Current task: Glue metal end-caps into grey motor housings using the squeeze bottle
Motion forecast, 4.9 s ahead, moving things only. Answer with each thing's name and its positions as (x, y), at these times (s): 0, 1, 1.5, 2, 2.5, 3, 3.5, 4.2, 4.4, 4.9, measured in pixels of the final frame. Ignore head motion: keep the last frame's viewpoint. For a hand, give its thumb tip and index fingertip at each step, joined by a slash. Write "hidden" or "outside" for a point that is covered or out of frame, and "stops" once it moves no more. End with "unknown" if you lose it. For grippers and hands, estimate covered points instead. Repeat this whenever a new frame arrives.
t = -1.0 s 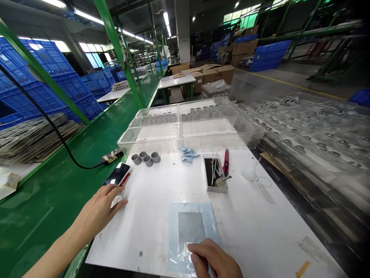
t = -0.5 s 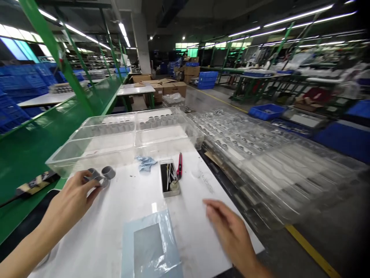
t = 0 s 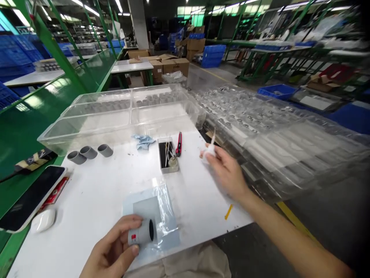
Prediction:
grey cylindrical motor housing: (109, 180) (138, 243) (139, 243) (136, 241) (138, 241) (137, 240) (134, 242) stops
white glue squeeze bottle: (209, 151) (186, 235) (186, 234) (196, 237) (186, 230) (187, 231) (193, 229) (183, 229) stops
right hand: (204, 157)/(201, 150) (183, 234)/(170, 227) (180, 232)/(169, 226) (191, 235)/(175, 227) (179, 228)/(169, 224) (179, 230)/(169, 228) (190, 229)/(176, 221) (175, 229)/(167, 220) (176, 227)/(166, 225) (176, 227)/(166, 232)

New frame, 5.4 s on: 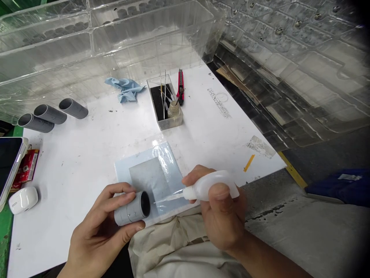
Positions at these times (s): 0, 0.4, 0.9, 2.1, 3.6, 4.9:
white glue squeeze bottle: (210, 186) (203, 200) (199, 194) (208, 189) (210, 188) (199, 191)
left hand: (138, 219)/(135, 197) (135, 218)/(130, 197) (136, 218)/(133, 196) (134, 224)/(133, 198) (136, 222)/(131, 198) (134, 221)/(131, 215)
right hand: (219, 189)/(188, 187) (191, 215)/(176, 192) (184, 202)/(175, 187) (210, 192)/(182, 187) (215, 191)/(185, 189) (190, 197)/(176, 203)

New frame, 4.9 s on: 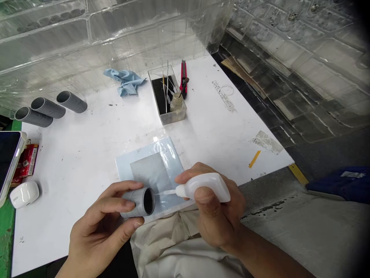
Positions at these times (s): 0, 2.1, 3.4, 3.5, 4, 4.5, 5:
grey cylindrical motor housing: (139, 202) (135, 193) (133, 200) stops
white glue squeeze bottle: (203, 187) (205, 95) stops
shiny metal end-cap: hidden hidden (180, 173) (166, 191) (148, 200) (149, 200) (147, 197)
left hand: (135, 216)/(133, 210) (128, 200)/(130, 181) (127, 206)/(132, 184) (126, 206)/(132, 185) (129, 207)/(131, 186) stops
right hand: (196, 194)/(180, 199) outside/(287, 7) (191, 176)/(180, 168) (177, 193)/(167, 183) (162, 204)/(151, 193) (162, 202)/(149, 190) (158, 203)/(146, 190)

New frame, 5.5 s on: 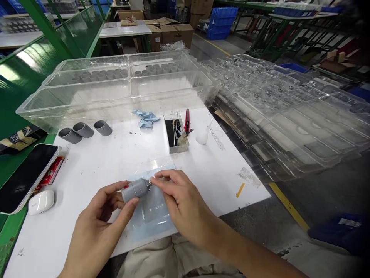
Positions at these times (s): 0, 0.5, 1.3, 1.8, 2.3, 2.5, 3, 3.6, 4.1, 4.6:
grey cylindrical motor housing: (134, 190) (147, 195) (147, 194) (147, 193) (147, 192) (147, 192) (149, 196) (151, 204) stops
shiny metal end-cap: (147, 185) (147, 194) (148, 192) (148, 191) (147, 191) (147, 192) (149, 194) hidden hidden hidden
thin metal applicator rod: (188, 134) (188, 134) (186, 134) (192, 132) (150, 184) (149, 186) (194, 128) (205, 154) (153, 200) (148, 204)
left hand: (137, 199)/(127, 185) (151, 200)/(144, 181) (151, 199)/(148, 185) (148, 199)/(147, 185) (149, 199)/(147, 184) (148, 199)/(146, 183) (149, 202)/(148, 186) (146, 208)/(151, 191) (147, 207)/(151, 191) (148, 206)/(153, 188)
right hand: (167, 189)/(149, 178) (194, 156)/(199, 148) (188, 138)/(188, 131) (195, 136)/(192, 134) (149, 186)/(143, 183) (151, 188)/(145, 187) (202, 122)/(202, 127) (204, 156)/(197, 150) (155, 200)/(148, 201) (157, 207)/(149, 206)

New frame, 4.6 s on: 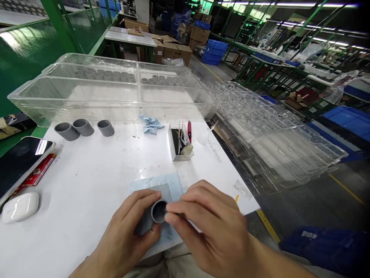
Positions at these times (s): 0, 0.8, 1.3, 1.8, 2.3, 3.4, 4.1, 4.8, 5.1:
white glue squeeze bottle: (203, 138) (203, 138) (203, 138) (208, 136) (226, 180) (164, 197) (169, 202) (178, 203) (182, 203)
crumpled light blue cloth: (151, 124) (151, 124) (151, 124) (151, 124) (144, 141) (142, 178) (145, 187) (147, 182) (150, 180)
left hand: (152, 215)/(162, 196) (124, 223)/(145, 207) unknown
right hand: (176, 215)/(170, 213) (211, 145)/(212, 148) (210, 142)/(213, 136) (212, 134)/(208, 136) (236, 177)/(218, 165) (160, 194)/(160, 203) (165, 200)/(161, 204) (169, 199)/(166, 210) (173, 200)/(170, 211)

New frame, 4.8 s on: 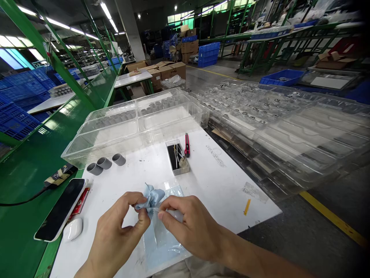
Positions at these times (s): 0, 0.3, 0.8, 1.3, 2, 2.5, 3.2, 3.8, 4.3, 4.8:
white glue squeeze bottle: (176, 215) (180, 215) (185, 213) (204, 213) (207, 219) (213, 223) (272, 226) hidden hidden (232, 261)
crumpled light blue cloth: (150, 200) (153, 198) (158, 195) (138, 185) (154, 147) stops
red utility knife: (187, 144) (187, 144) (187, 144) (187, 144) (187, 144) (187, 144) (187, 144) (187, 144) (187, 144) (207, 154)
left hand: (148, 209)/(146, 203) (150, 205)/(148, 202) (153, 202)/(150, 196) (135, 185)/(129, 180) (171, 211)/(183, 207) (179, 206)/(188, 212) (221, 195)/(242, 200) (240, 186)/(247, 193) (211, 195)/(208, 202) (230, 219)/(231, 230)
right hand: (161, 212)/(161, 222) (164, 212)/(164, 222) (171, 207)/(171, 219) (188, 204)/(191, 218) (190, 212)/(192, 224) (192, 214)/(188, 223) (246, 210)/(237, 223) (279, 209)/(259, 214) (215, 156)/(213, 161) (203, 154)/(206, 153)

